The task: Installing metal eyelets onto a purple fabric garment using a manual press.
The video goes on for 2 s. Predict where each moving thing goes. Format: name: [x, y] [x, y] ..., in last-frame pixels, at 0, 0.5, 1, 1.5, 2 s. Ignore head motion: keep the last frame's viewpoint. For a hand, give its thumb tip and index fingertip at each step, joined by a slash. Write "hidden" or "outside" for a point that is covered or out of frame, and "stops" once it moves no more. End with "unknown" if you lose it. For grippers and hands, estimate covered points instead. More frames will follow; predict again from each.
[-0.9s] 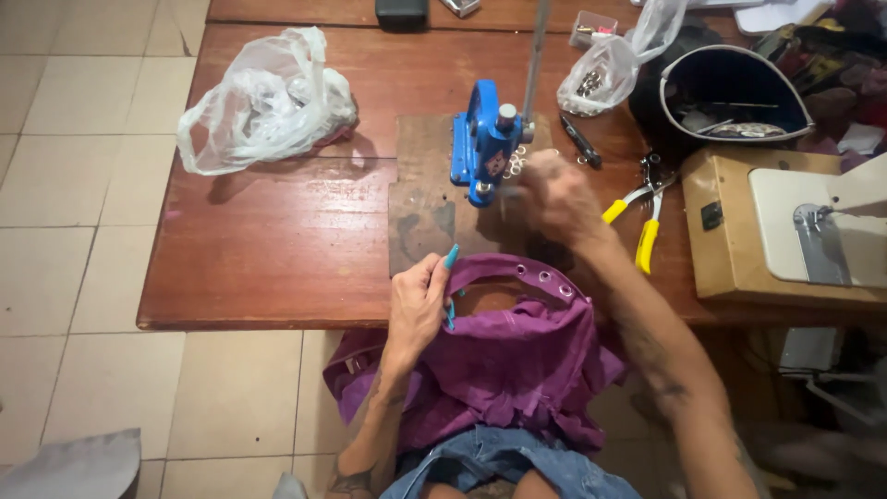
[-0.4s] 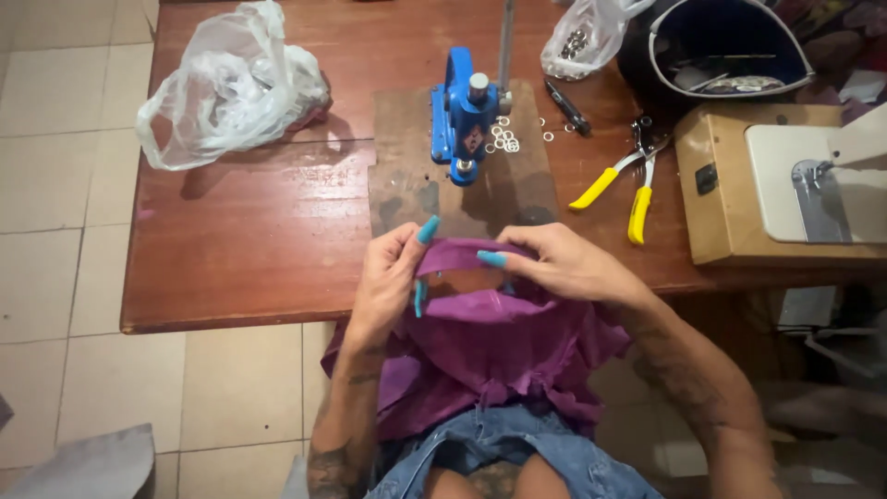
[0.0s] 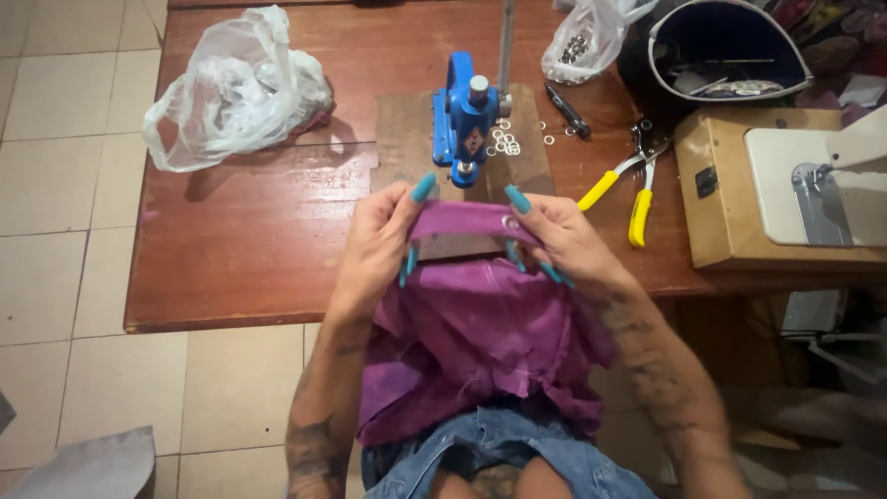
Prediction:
purple fabric garment: [480, 324] [482, 318] [476, 296] [475, 288] [474, 285]
left hand: [424, 186]/[420, 224] [452, 199]/[446, 218] [429, 153]/[425, 172] stops
right hand: [515, 200]/[519, 236] [500, 187]/[494, 198] [490, 155]/[488, 167] [481, 154]/[487, 169] [479, 149]/[484, 165]

